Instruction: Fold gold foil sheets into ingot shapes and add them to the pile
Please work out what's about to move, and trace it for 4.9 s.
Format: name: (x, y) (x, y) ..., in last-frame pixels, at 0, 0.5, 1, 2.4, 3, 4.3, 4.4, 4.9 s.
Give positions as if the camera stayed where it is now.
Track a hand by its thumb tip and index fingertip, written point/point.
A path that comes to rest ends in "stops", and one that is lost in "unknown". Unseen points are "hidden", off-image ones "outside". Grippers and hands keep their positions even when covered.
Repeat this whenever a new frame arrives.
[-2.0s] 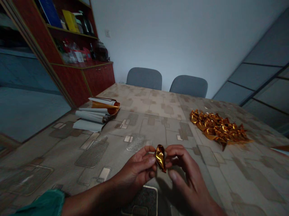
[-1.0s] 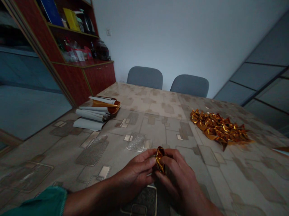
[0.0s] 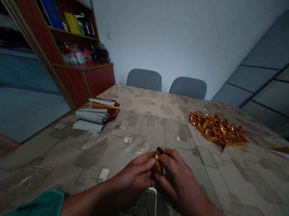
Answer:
folded gold foil ingot: (158, 161) (157, 159) (158, 161) (161, 161) (158, 166) (157, 168) (157, 167) (156, 165)
left hand: (156, 161)/(163, 155) (155, 159)/(160, 151) (160, 170)/(156, 157) (162, 170)/(159, 156) (160, 166)/(154, 165) (158, 169)/(154, 165) (158, 170)/(154, 165) (156, 161)/(154, 161)
right hand: (158, 172)/(154, 162) (159, 173)/(157, 159) (167, 169)/(161, 165) (161, 162)/(162, 162) (159, 169)/(156, 169) (160, 169)/(157, 169) (160, 170)/(157, 169) (159, 171)/(156, 166)

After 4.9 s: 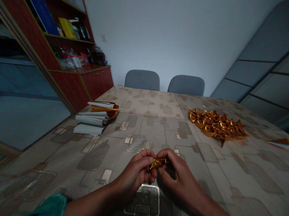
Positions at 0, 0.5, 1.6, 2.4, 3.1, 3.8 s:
folded gold foil ingot: (157, 163) (159, 156) (200, 139) (215, 141) (212, 136) (216, 138)
left hand: (157, 159)/(155, 159) (159, 161)/(156, 155) (152, 155)/(152, 148) stops
right hand: (160, 168)/(156, 164) (160, 161)/(160, 158) (201, 141)/(200, 138) (215, 143)/(216, 143) (211, 138)/(213, 138) (215, 140)/(215, 140)

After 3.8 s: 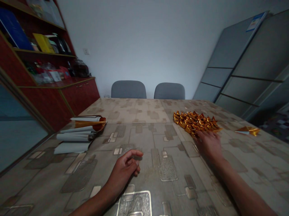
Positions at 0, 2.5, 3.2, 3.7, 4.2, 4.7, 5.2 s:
gold foil sheet with white back: hidden (52, 128) (140, 153) (147, 162) (150, 165) stops
left hand: (141, 160)/(142, 156) (49, 116)/(37, 130) (135, 170)/(140, 168) (136, 175)/(138, 180) (136, 173)/(138, 168) (137, 172)/(146, 165) (149, 210)/(155, 170)
right hand: (196, 137)/(197, 137) (150, 154)/(147, 159) (153, 157)/(146, 158) unknown

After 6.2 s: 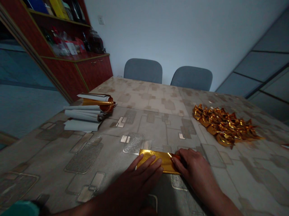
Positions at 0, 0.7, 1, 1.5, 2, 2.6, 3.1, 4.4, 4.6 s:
gold foil sheet with white back: (160, 162) (160, 161) (161, 160) (162, 161) (160, 162) (162, 161) (161, 160) (158, 156) (157, 156)
left hand: (151, 213)/(165, 170) (147, 208)/(165, 175) (147, 208)/(166, 175) (148, 211)/(164, 172) (132, 202)/(150, 171) (148, 212)/(165, 177) (149, 210)/(167, 174) (145, 165)/(144, 165) (151, 165)/(146, 164)
right hand: (173, 158)/(178, 164) (176, 156)/(177, 157) (174, 179)/(161, 169) (175, 190)/(163, 174) (179, 196)/(172, 179) (184, 191)/(174, 181) (170, 180)/(163, 176) (155, 165)/(156, 171) (156, 162)/(156, 171)

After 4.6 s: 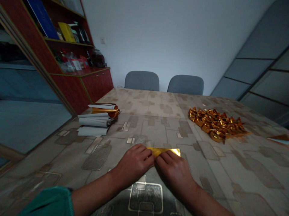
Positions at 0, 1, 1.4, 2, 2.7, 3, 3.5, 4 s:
gold foil sheet with white back: (159, 153) (160, 161) (160, 158) stops
left hand: (154, 161)/(151, 161) (147, 172)/(150, 172) (150, 161)/(152, 157) (146, 155)/(149, 157) (151, 176)/(159, 171) (151, 178)/(158, 169) (149, 178)/(158, 168) (149, 174)/(157, 168)
right hand: (159, 158)/(159, 166) (160, 172)/(160, 179) (157, 164)/(157, 171) (161, 163)/(161, 169) stops

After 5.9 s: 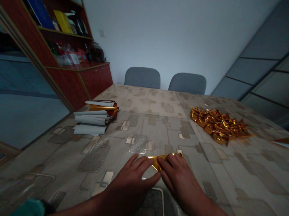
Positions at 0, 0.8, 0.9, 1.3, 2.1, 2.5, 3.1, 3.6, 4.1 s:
gold foil sheet with white back: (161, 161) (160, 161) (160, 161) (160, 161) (160, 162) (163, 165) (160, 170) (156, 158) (157, 159)
left hand: (143, 179)/(162, 174) (141, 177)/(153, 162) (139, 174)/(150, 160) (152, 197)/(163, 171) (153, 198)/(162, 173) (150, 170)/(156, 167) unknown
right hand: (161, 170)/(156, 162) (161, 167)/(158, 161) (161, 167)/(158, 161) (161, 169)/(157, 161) (167, 163)/(160, 154) (166, 162)/(162, 169) (160, 164)/(156, 162) (160, 173)/(155, 171) (159, 169)/(161, 174)

